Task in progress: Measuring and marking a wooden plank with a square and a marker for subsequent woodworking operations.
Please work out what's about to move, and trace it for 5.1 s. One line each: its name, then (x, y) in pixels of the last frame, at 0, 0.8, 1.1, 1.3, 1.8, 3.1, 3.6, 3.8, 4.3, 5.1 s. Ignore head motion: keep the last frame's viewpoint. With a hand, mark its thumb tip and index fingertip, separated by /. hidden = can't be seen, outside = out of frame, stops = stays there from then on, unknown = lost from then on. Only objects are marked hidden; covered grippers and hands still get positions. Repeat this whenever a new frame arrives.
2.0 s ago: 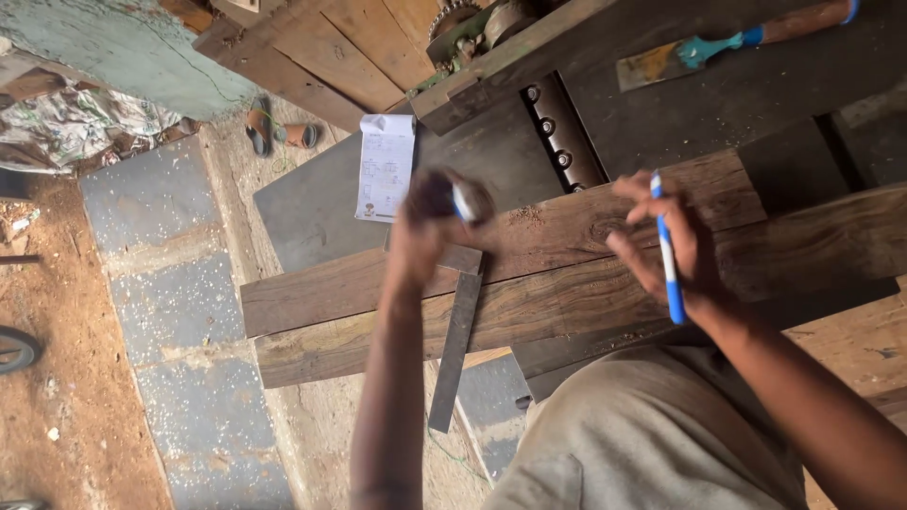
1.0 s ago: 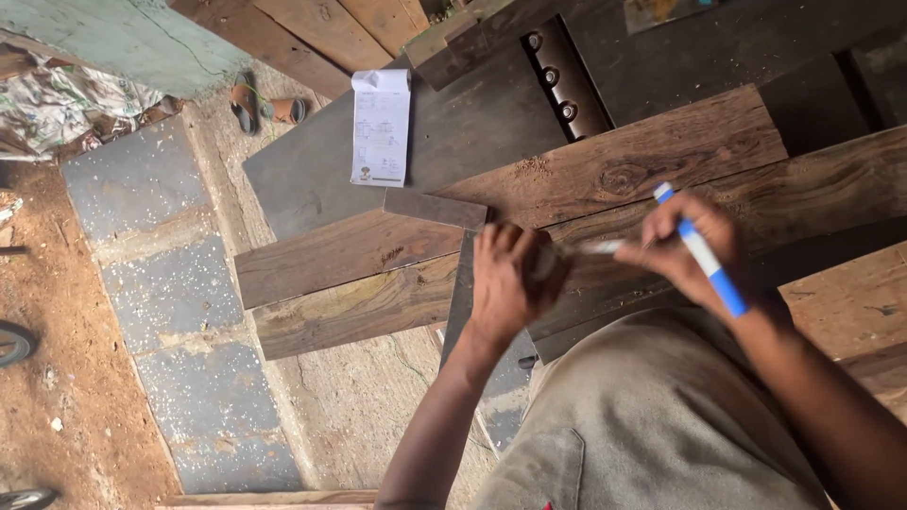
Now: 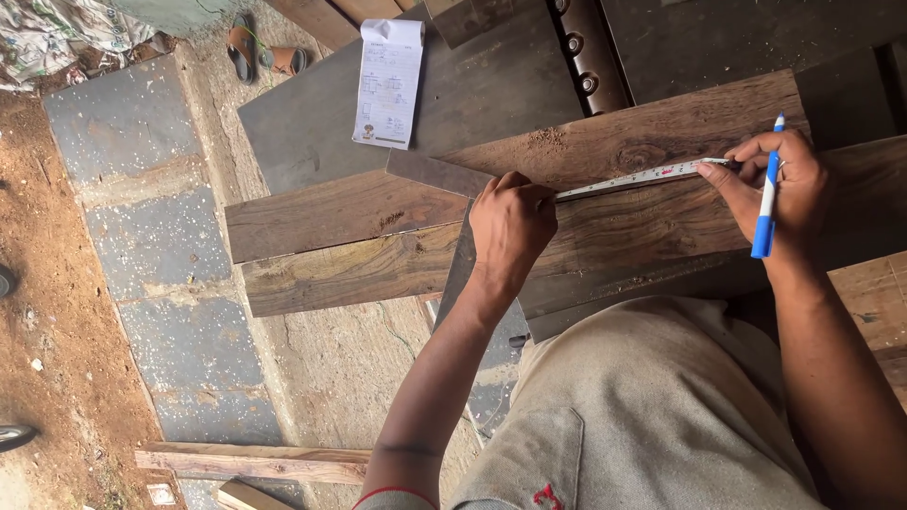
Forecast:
blue and white marker pen: (769, 188) (764, 189) (769, 188) (786, 196) (665, 208) (650, 204) (666, 202) (685, 209) (661, 209) (652, 210)
right hand: (709, 169)/(742, 170) (707, 170)/(739, 166) (704, 163)/(736, 153) (747, 152)/(762, 143) (612, 194)/(605, 187) (590, 198)/(594, 193) (608, 193)/(605, 197) (626, 202)/(621, 204) (604, 200)/(605, 198) (595, 202)/(599, 199)

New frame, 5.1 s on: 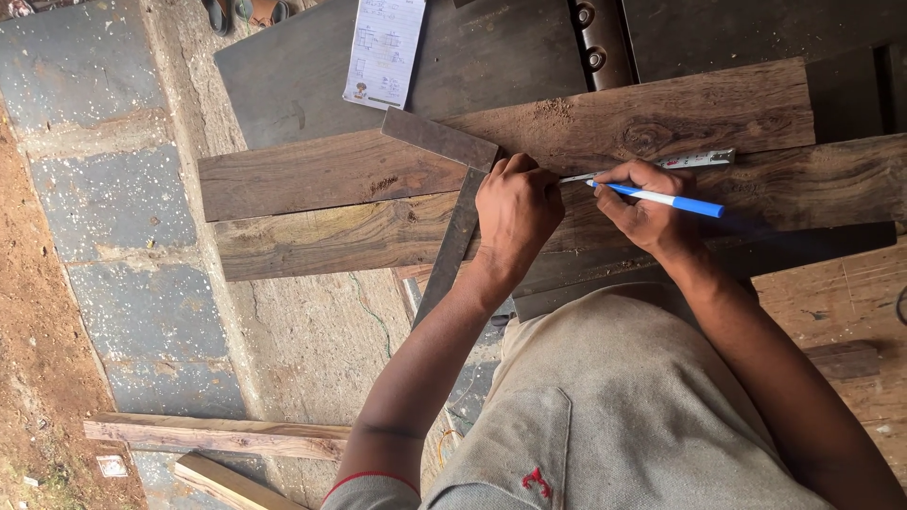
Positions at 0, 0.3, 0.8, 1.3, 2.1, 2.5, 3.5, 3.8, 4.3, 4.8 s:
small white tape measure: (557, 184) (557, 183) (557, 188) (472, 204) (339, 229) stops
dark metal try square: (461, 220) (461, 220) (461, 220) (461, 220) (544, 179) stops
blue and white marker pen: (656, 197) (654, 197) (697, 194) (759, 244) (769, 234) (768, 234) (662, 136) (629, 103) (613, 106) (602, 174)
left hand: (546, 184)/(553, 184) (547, 183)/(554, 183) (548, 186)/(549, 176) (412, 207)/(374, 157) (500, 122)/(482, 98) (511, 127)/(493, 81) (506, 121)/(489, 76) stops
right hand: (598, 185)/(603, 182) (598, 186)/(602, 183) (633, 174)/(630, 173) (707, 208)/(705, 204) (729, 188)/(728, 180) (728, 188)/(729, 178) (619, 126)/(613, 129) (589, 101)/(582, 98) (582, 106)/(570, 103) (582, 175)/(571, 164)

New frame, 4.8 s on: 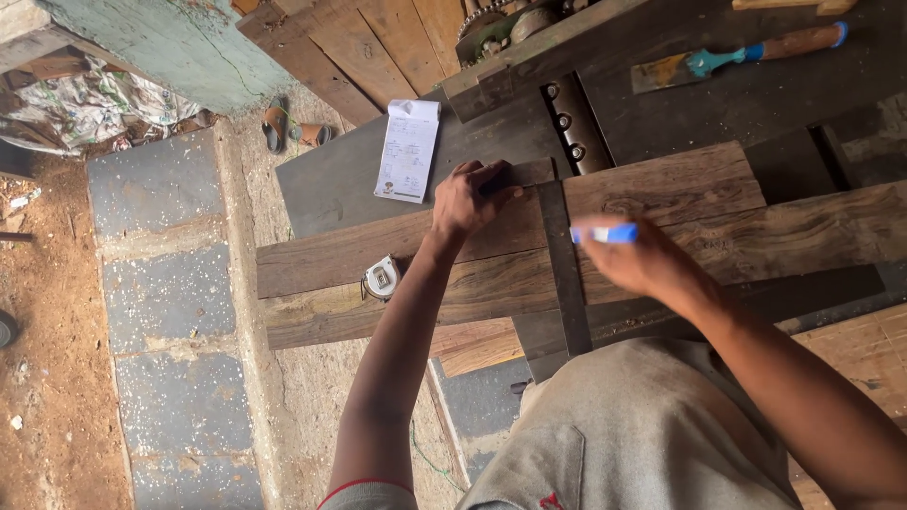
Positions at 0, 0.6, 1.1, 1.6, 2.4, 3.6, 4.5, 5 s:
dark metal try square: (560, 239) (558, 239) (560, 238) (579, 238) (592, 234) (599, 230) (596, 223) (585, 252)
blue and white marker pen: (604, 234) (611, 208) (614, 268) (804, 267) (785, 262) (674, 192) (628, 168) (665, 189)
left hand: (518, 193)/(502, 161) (518, 191)/(501, 162) (520, 188)/(505, 161) (541, 191)/(524, 167) (549, 186)/(535, 155) (546, 182)/(548, 150) (544, 177)/(542, 145) (516, 216)/(493, 191)
right hand: (586, 235)/(577, 227) (585, 203)/(579, 187) (583, 274)/(581, 246) (791, 243)/(765, 220) (769, 237)/(751, 215) (644, 184)/(632, 179) (608, 173)/(604, 164) (635, 191)/(624, 183)

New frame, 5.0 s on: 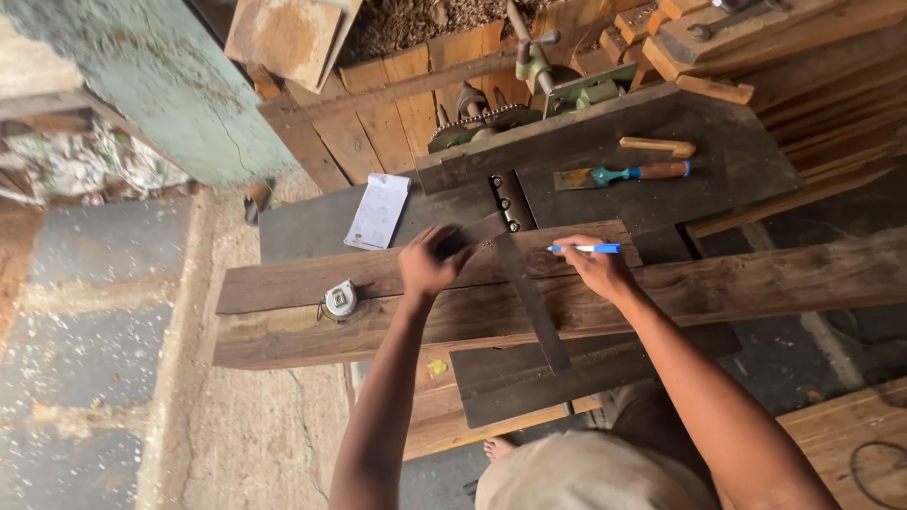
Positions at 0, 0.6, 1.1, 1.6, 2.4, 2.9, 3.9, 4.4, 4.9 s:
small white tape measure: (340, 299) (340, 299) (340, 299) (366, 325) (549, 318) stops
dark metal try square: (522, 280) outside outside outside (407, 418) (372, 420) (369, 396) (364, 390) (363, 387)
blue and white marker pen: (585, 249) (599, 277) (584, 291) (373, 323) (537, 358) (439, 491) (434, 447) (441, 440) (440, 434)
left hand: (472, 246)/(457, 226) outside outside outside (426, 501)/(428, 491) (391, 469)/(412, 465) (386, 440)/(404, 437) (381, 435)/(399, 434) (381, 431)/(400, 431)
right hand: (563, 247)/(557, 244) (579, 266)/(569, 254) (563, 296)/(563, 278) (369, 345)/(350, 316) (523, 369)/(504, 351) outside/(419, 498) (443, 485)/(422, 454) (448, 476)/(428, 447) (448, 471)/(427, 441)

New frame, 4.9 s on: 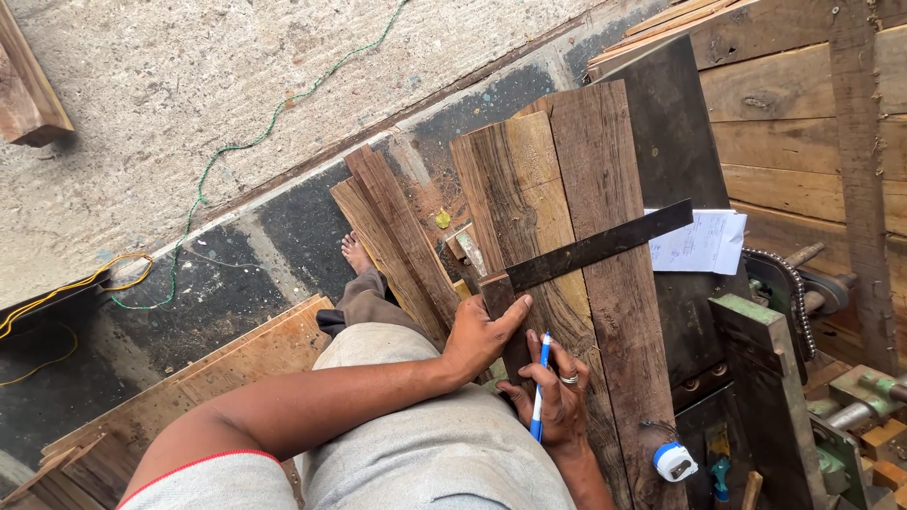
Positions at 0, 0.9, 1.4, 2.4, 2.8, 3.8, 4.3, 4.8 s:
dark metal try square: (574, 255) (569, 254) (563, 252) (559, 253) (559, 256) (560, 235) (565, 234) (564, 241)
blue and white marker pen: (540, 387) (665, 259) (653, 228) (653, 239) (713, 219) (509, 358) (513, 357) (680, 241)
left hand: (526, 300)/(524, 315) (526, 302)/(522, 311) (519, 296)/(518, 304) (519, 297)/(511, 314) (518, 299)/(508, 321) (513, 271)/(509, 289) (517, 271)/(511, 288) (516, 282)/(515, 288)
right hand: (498, 389)/(526, 366) (619, 242)/(607, 236) (602, 225)/(596, 225) (608, 230)/(600, 234) (664, 203)/(659, 205) (492, 359)/(507, 335) (505, 357)/(512, 336) (651, 222)/(628, 221)

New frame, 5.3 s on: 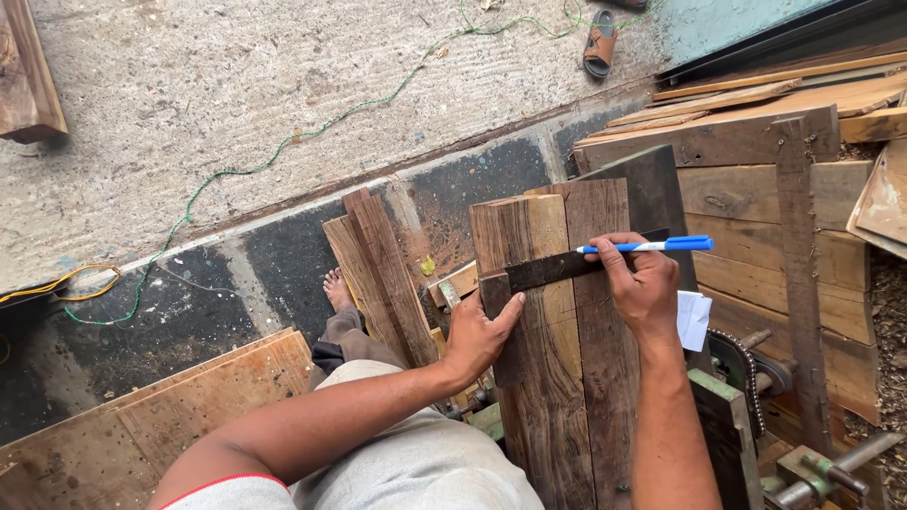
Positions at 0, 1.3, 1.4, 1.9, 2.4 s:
dark metal try square: (561, 266) (563, 266) (563, 263) (541, 277) (208, 261)
blue and white marker pen: (645, 246) (648, 259) (647, 256) (687, 255) (649, 314)
left hand: (520, 302)/(510, 311) (520, 297)/(512, 309) (520, 294)/(513, 304) (499, 310)/(496, 316) (234, 312)/(235, 311)
right hand: (603, 241)/(594, 243) (604, 246)/(597, 242) (605, 244)/(598, 241) (647, 233)/(645, 231) (628, 309)/(621, 311)

